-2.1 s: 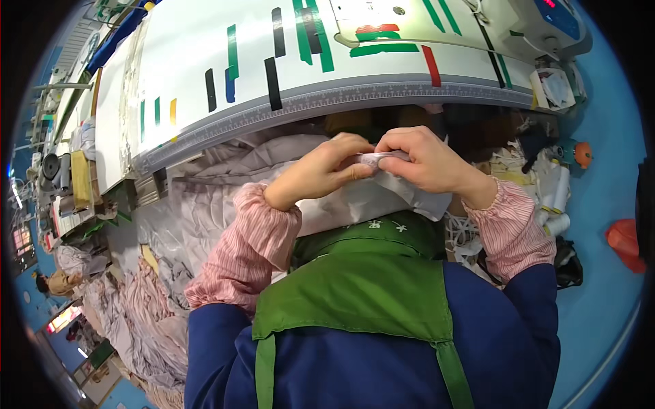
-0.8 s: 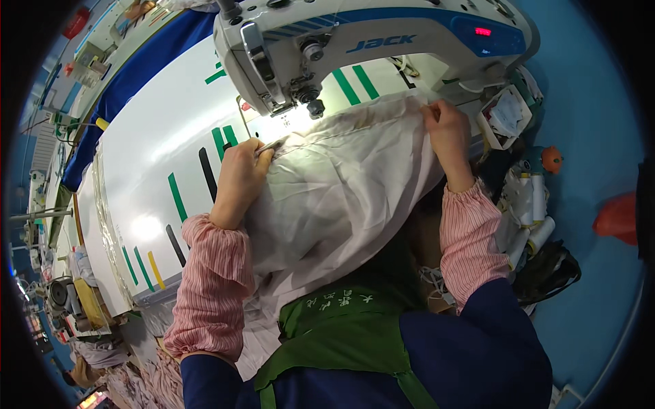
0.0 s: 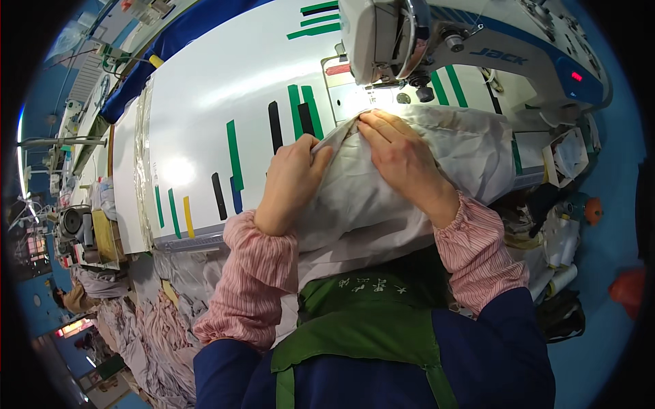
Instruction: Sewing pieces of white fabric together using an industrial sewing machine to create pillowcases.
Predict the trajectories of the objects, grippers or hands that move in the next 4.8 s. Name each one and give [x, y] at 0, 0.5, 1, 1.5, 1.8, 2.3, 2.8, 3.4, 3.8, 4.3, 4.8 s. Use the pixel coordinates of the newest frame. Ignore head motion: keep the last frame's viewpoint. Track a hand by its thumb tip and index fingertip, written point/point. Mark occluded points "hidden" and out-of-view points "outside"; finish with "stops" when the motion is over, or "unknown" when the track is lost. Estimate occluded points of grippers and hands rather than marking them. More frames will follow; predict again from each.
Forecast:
white pillowcase fabric: [358, 194] [352, 191] [353, 190] [351, 197] [350, 199] [350, 200] [383, 185] [394, 177] [395, 174] [372, 187] [362, 196]
left hand: [329, 147]/[318, 152] [319, 135]/[312, 135] [321, 134]/[315, 129] [322, 135]/[317, 130] [322, 131]/[318, 126] [311, 141]/[333, 126] [306, 140]/[331, 124] [300, 142]/[326, 125] [299, 143]/[326, 126] [307, 140]/[329, 125] [315, 140]/[336, 126]
right hand: [378, 141]/[364, 124] [368, 124]/[360, 108] [374, 154]/[369, 137] [348, 129]/[347, 112] [345, 122]/[352, 120] [341, 122]/[356, 122] [450, 140]/[459, 125] [500, 116]/[503, 119] [504, 112]/[509, 115] [498, 111]/[500, 104] [368, 135]/[353, 123]

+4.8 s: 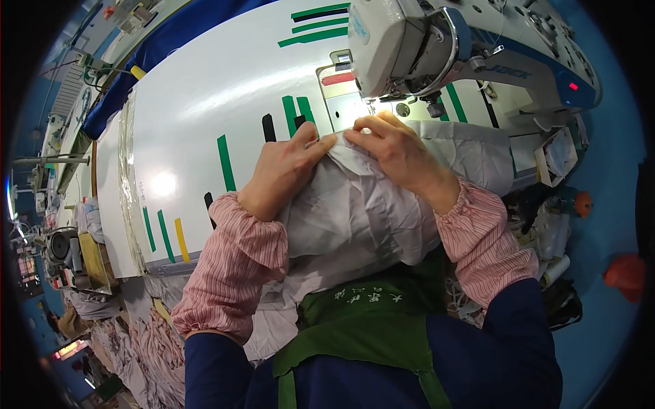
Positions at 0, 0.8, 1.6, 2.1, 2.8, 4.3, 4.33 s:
white pillowcase fabric: [363, 210] [373, 194] [368, 211] [374, 247] [412, 258] stops
left hand: [312, 154]/[333, 138] [339, 125]/[360, 115] [347, 128]/[357, 120] [373, 190]/[371, 180] [321, 195]/[321, 194] [321, 214]/[319, 206] [323, 219]/[321, 212]
right hand: [367, 147]/[351, 136] [399, 118]/[380, 110] [389, 141]/[396, 113] [443, 193]/[442, 182] [522, 220]/[521, 204] [547, 227]/[546, 227] [549, 228]/[548, 228]

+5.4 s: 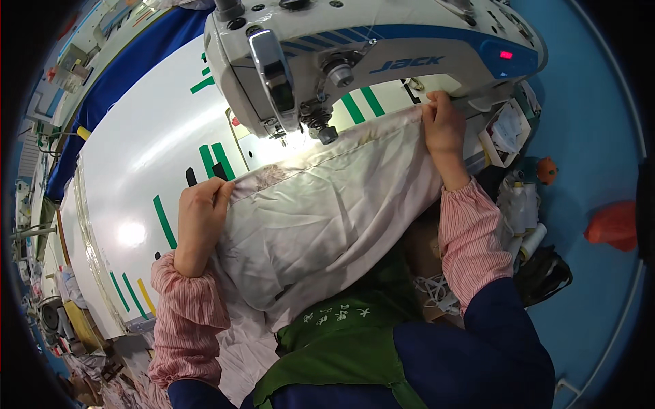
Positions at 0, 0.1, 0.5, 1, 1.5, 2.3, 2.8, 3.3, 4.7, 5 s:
white pillowcase fabric: [322, 220] [324, 221] [310, 224] [313, 227] [291, 244] [313, 231] [313, 223] stops
left hand: [229, 183]/[225, 190] [231, 183]/[225, 190] [236, 180]/[227, 187] [238, 189]/[248, 174] [240, 188]/[249, 172] [274, 157]/[280, 145] [267, 148]/[267, 142] [269, 147]/[270, 140] [259, 139]/[251, 143] [266, 142]/[263, 128]
right hand: [426, 105]/[429, 95] [427, 105]/[430, 95] [430, 103]/[427, 92] [432, 103]/[430, 92] [284, 179]/[261, 170] [323, 145]/[296, 138] [319, 139]/[304, 133] [317, 126]/[309, 120] [320, 130]/[327, 132] [315, 133]/[323, 132]

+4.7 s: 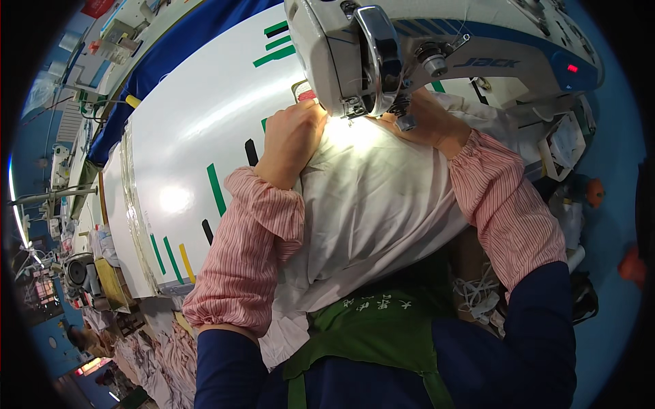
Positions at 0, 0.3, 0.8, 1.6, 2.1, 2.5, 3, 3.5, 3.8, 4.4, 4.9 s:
white pillowcase fabric: [368, 199] [367, 204] [373, 203] [214, 175] [222, 170] [235, 164] [238, 166] [242, 191] [247, 181] [249, 180] [238, 162]
left hand: [323, 117]/[315, 121] [331, 121]/[328, 107] [314, 315]/[305, 298] [153, 133]/[153, 126] [354, 175]/[362, 152] [352, 181]/[364, 150] [350, 167]/[360, 144] [379, 212]/[395, 202] [382, 200]/[390, 194] [377, 205]/[380, 180] [357, 158]/[362, 147]
right hand: [386, 115]/[392, 119] [381, 118]/[388, 118] [419, 150]/[396, 125] [339, 254]/[340, 212] [333, 261]/[327, 235] [380, 235]/[374, 216] [406, 242]/[411, 228] [385, 266]/[379, 264] [383, 269]/[378, 265] [393, 266]/[391, 265] [387, 241]/[384, 249]

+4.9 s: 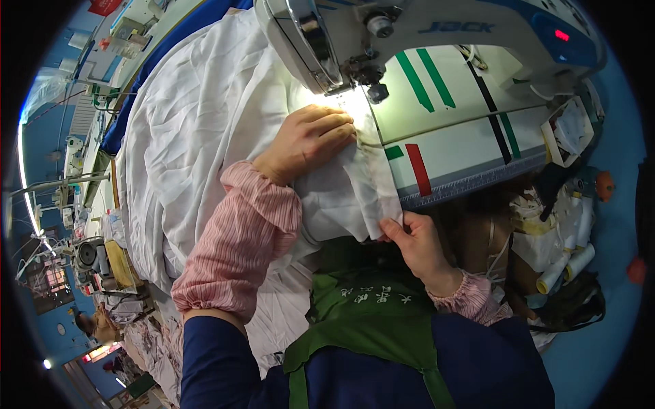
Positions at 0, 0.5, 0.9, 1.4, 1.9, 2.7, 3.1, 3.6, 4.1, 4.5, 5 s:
white pillowcase fabric: [235, 143] [242, 151] [253, 160] [227, 141] [214, 144] [232, 141] [214, 129] [206, 129] [202, 125] [203, 138] [212, 165]
left hand: [349, 138]/[353, 127] [346, 159]/[351, 140] [357, 193]/[359, 175] [349, 166]/[352, 146] [313, 168]/[340, 156] [345, 175]/[359, 151] [338, 144]/[349, 126] [328, 111]/[326, 109] [329, 113]/[327, 109] [319, 122]/[320, 117] [349, 155]/[341, 122]
right hand: [381, 223]/[379, 232] [376, 222]/[374, 226] [398, 205]/[398, 197] [379, 172]/[370, 163] [385, 141]/[363, 137] [382, 158]/[369, 144] [375, 129]/[358, 121] [372, 113]/[359, 98] [373, 115]/[362, 101] [365, 144]/[351, 129] [365, 217]/[360, 213]

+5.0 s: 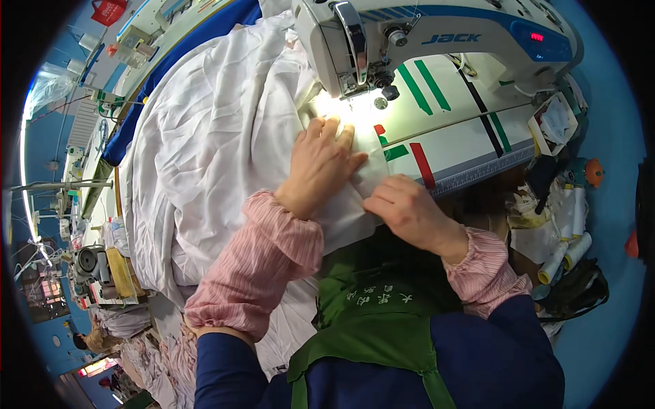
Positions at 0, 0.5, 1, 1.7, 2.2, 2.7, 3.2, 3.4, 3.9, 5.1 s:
white pillowcase fabric: [235, 158] [247, 141] [251, 133] [246, 136] [238, 151] [241, 148] [243, 142] [241, 144] [237, 145] [233, 141]
thin white ribbon tie: hidden hidden [446, 62] [427, 131] [365, 109] [363, 108] [368, 112] [368, 111] [367, 106] [378, 97]
left hand: [358, 157]/[349, 127] [362, 155]/[354, 122] [359, 153]/[353, 123] [413, 142]/[422, 126] [332, 116]/[323, 118] stops
right hand: [376, 212]/[371, 208] [411, 146]/[411, 139] [431, 69]/[432, 73] [440, 131]/[437, 127] [404, 97]/[405, 96] [381, 124]/[384, 108] [395, 113]/[403, 97] [397, 112]/[405, 95] [397, 112]/[405, 94] [363, 136]/[379, 126]

